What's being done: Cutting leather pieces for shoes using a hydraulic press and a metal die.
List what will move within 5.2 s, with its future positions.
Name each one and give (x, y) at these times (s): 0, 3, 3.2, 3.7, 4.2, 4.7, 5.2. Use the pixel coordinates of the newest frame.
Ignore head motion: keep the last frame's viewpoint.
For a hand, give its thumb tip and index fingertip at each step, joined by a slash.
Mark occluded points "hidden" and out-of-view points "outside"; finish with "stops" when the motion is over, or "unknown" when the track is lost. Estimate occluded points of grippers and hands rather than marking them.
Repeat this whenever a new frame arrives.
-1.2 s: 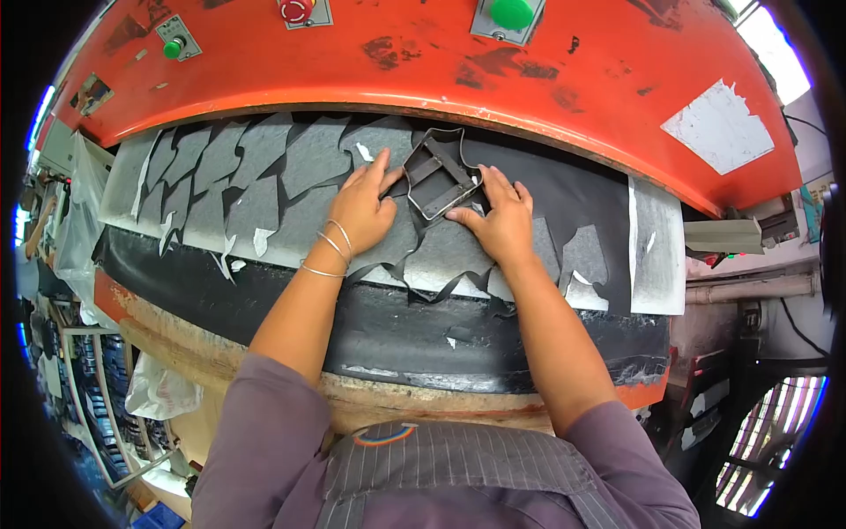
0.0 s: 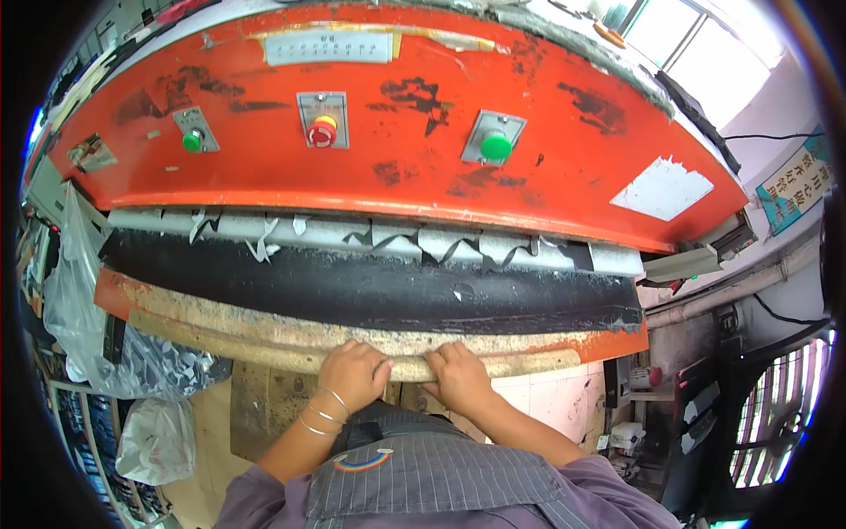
sliding press table with wooden handle: (390, 307) (567, 485) (600, 442) hidden hidden hidden hidden
left hand: (391, 365)/(384, 365) (481, 512)/(521, 505) (509, 431)/(549, 409) (514, 433)/(546, 413) (550, 468)/(577, 462) (535, 467)/(563, 464) (501, 439)/(535, 438)
right hand: (426, 387)/(429, 357) outside outside outside outside outside outside

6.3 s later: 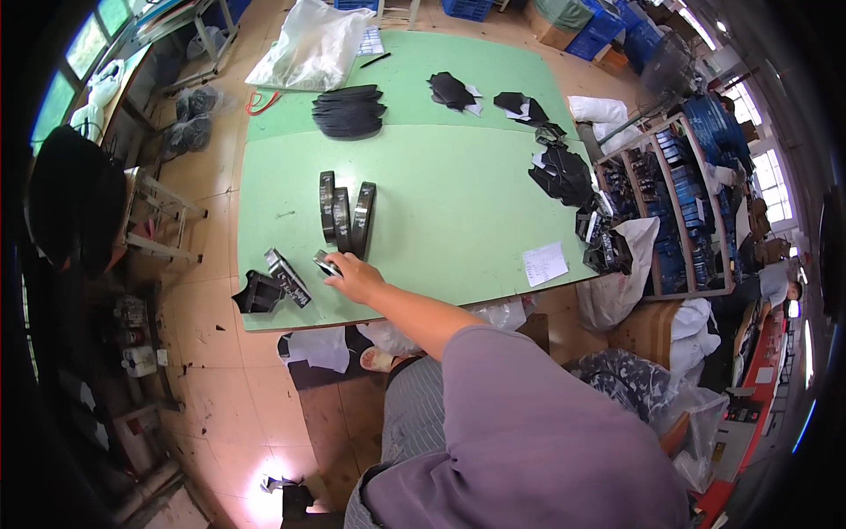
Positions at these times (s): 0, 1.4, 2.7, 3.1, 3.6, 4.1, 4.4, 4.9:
dark metal cutting die with white tape: (328, 266) outside outside (338, 340) (361, 272) (345, 292) (345, 292) hidden
metal cutting die with white label: (288, 278) (288, 278) (288, 278) (288, 278) (288, 278) (286, 277) (296, 264) (197, 417)
left hand: (297, 507)/(266, 497) outside outside unknown
right hand: (326, 282)/(329, 260) outside outside (346, 322)/(344, 315) (374, 264)/(373, 258) (299, 271)/(316, 240) (310, 258)/(324, 243) (209, 367)/(214, 385)

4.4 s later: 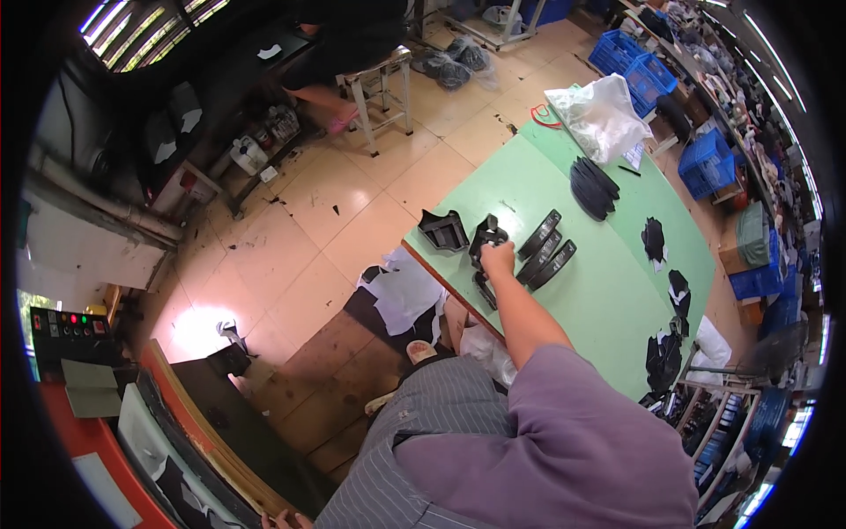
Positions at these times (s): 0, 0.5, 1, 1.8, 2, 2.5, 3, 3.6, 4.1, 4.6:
metal cutting die with white label: (486, 241) (337, 243) (184, 479) outside outside outside outside outside outside outside
right hand: (487, 246)/(503, 248) (371, 227)/(358, 241) (178, 460)/(183, 458) unknown

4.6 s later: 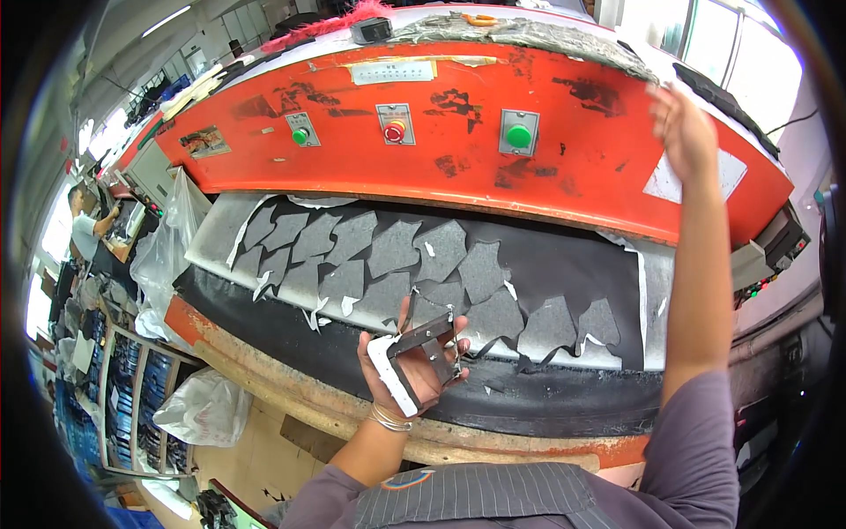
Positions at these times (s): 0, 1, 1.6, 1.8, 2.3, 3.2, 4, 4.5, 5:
metal cutting die with white label: (416, 357) (537, 264) (539, 265) (535, 262) (531, 261) (533, 263) (537, 266) (537, 266) (510, 253)
left hand: (358, 332)/(406, 296) (499, 277)/(490, 241) (498, 300)/(498, 262) (501, 300)/(498, 259) (494, 297)/(490, 254) (496, 299)/(491, 256) (494, 279)/(489, 240) (495, 278)/(487, 239) (305, 196)/(278, 188)
right hand: (665, 90)/(654, 91) (567, 271)/(557, 265) (556, 312)/(557, 264) (544, 312)/(554, 277) (547, 266)/(536, 243) (548, 313)/(553, 269) (564, 300)/(561, 270) (565, 299)/(560, 270) (517, 221)/(536, 191)

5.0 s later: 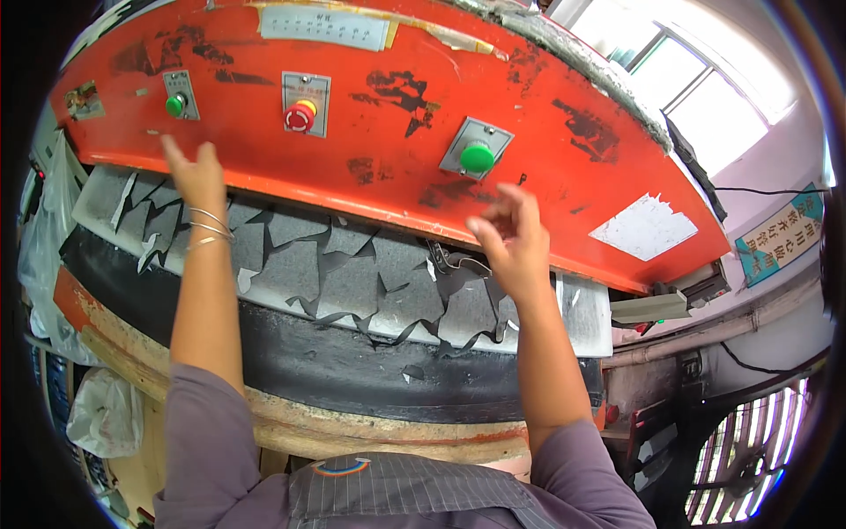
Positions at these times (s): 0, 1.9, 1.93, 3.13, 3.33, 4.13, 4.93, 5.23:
metal cutting die with white label: (456, 259) (505, 361) (494, 370) (503, 292) (508, 299) (531, 310) stops
black cut leather piece: hidden (466, 363) (457, 385) (388, 386) stops
left hand: (214, 142)/(185, 128) (455, 369)/(449, 338) (458, 371)/(458, 348) (472, 337)/(478, 322) (474, 338)/(479, 323) (491, 320)/(506, 298) (491, 323)/(506, 300) (483, 333)/(498, 303)
right hand: (473, 226)/(500, 196) (496, 387)/(495, 344) (477, 407)/(481, 362) (519, 328)/(535, 289) (521, 337)/(536, 297) (515, 352)/(552, 334) (515, 351)/(547, 340) (517, 344)/(549, 331)

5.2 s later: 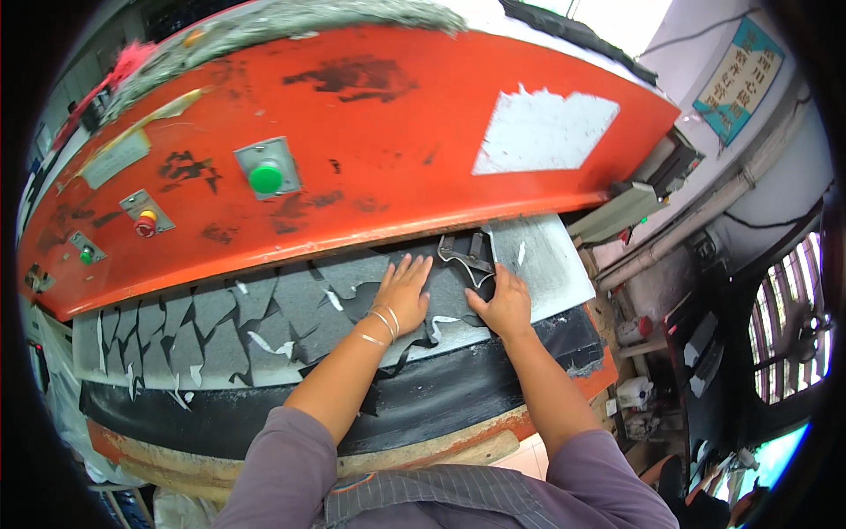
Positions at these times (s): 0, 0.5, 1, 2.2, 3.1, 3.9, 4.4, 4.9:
metal cutting die with white label: (467, 255) hidden hidden (539, 350) (425, 289) (428, 294) hidden hidden
cut leather piece with pale backing: hidden hidden hidden (514, 366) (449, 480) stops
sliding press table with wooden handle: (357, 417) (357, 417) (332, 406) (409, 490) (409, 490) (409, 490) (409, 490) (327, 449)
left hand: (424, 295)/(426, 260) (95, 291)/(74, 291) (337, 458)/(334, 445) (528, 368)/(506, 316) (388, 342)/(360, 300) (390, 336)/(372, 292) (117, 334)/(95, 334) (269, 452)/(266, 439)
right hand: (470, 294)/(499, 268) (267, 239)/(299, 192) (410, 460)/(408, 427) (549, 376)/(522, 345) (444, 341)/(465, 267) (449, 338)/(467, 279) (328, 338)/(350, 273) (410, 476)/(415, 442)

